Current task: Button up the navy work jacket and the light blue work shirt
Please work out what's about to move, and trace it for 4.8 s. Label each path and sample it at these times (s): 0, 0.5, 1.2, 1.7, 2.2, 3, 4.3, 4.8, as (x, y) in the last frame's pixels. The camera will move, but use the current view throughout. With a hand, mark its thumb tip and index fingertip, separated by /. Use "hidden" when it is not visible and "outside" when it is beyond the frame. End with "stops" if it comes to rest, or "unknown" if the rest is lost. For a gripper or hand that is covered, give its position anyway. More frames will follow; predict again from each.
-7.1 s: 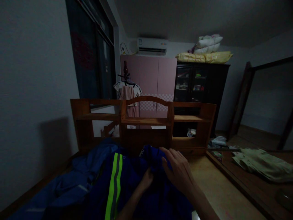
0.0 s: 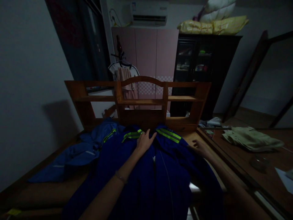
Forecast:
navy work jacket with reflective stripes: (153, 171) (157, 172) (149, 168) (146, 171) (149, 170) (150, 170) (145, 163) (147, 161)
left hand: (154, 135)/(149, 130) (154, 144)/(155, 144) (144, 137)/(145, 138) (145, 137)/(146, 138) (146, 139)/(147, 140) (139, 135)/(140, 134) (141, 134)/(141, 134) (147, 134)/(148, 132)
right hand: (188, 146)/(191, 143) (207, 135)/(207, 134) (186, 189)/(188, 171) (180, 187)/(178, 184) unknown

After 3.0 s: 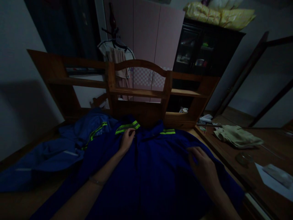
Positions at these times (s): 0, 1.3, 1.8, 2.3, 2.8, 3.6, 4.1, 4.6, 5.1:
navy work jacket with reflective stripes: (146, 171) (142, 165) (144, 162) (142, 163) (142, 164) (142, 165) (143, 165) stops
left hand: (135, 132)/(137, 130) (138, 131)/(138, 131) (144, 131)/(145, 128) unknown
right hand: (190, 156)/(186, 152) (148, 136)/(156, 121) (149, 134)/(152, 124) (147, 134)/(152, 124) (146, 135)/(145, 130) (147, 137)/(144, 131) (152, 132)/(150, 127) (157, 134)/(154, 137) (155, 134)/(154, 137)

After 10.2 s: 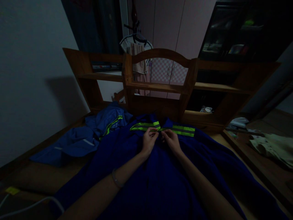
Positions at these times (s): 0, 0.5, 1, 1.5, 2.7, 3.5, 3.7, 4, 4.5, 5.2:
left hand: (159, 133)/(157, 130) (159, 133)/(156, 127) (153, 133)/(155, 128) (157, 158)/(157, 134) (156, 149)/(157, 143) (157, 156)/(158, 154) (157, 156)/(158, 154) (158, 151)/(158, 149) (157, 143)/(158, 142) (157, 151)/(163, 140)
right hand: (162, 132)/(162, 134) (165, 130)/(163, 133) (153, 164)/(148, 153) (183, 157)/(178, 145) (164, 149)/(163, 150) (165, 153)/(162, 152) (165, 155)/(161, 155) (163, 153)/(158, 152) (162, 146)/(159, 144) (160, 150)/(162, 149)

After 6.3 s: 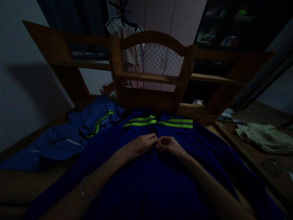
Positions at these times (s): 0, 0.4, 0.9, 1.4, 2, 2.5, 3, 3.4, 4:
navy work jacket with reflective stripes: (151, 166) (152, 167) (151, 167) (152, 167) (152, 166) (152, 167) (151, 169) (150, 173) (156, 172)
left hand: (155, 145)/(159, 146) (156, 143)/(158, 143) (155, 141)/(157, 142) (156, 144)/(159, 143) (156, 145)/(160, 144) (154, 142)/(157, 141) (148, 138)/(155, 139) (149, 136)/(153, 131) (150, 129)/(152, 124)
right hand: (157, 147)/(157, 145) (159, 143)/(159, 143) (160, 140)/(160, 142) (160, 140)/(161, 143) (161, 141)/(160, 144) (166, 135)/(165, 137) (170, 147)/(170, 148) (219, 188)/(223, 175) (227, 159)/(226, 160)

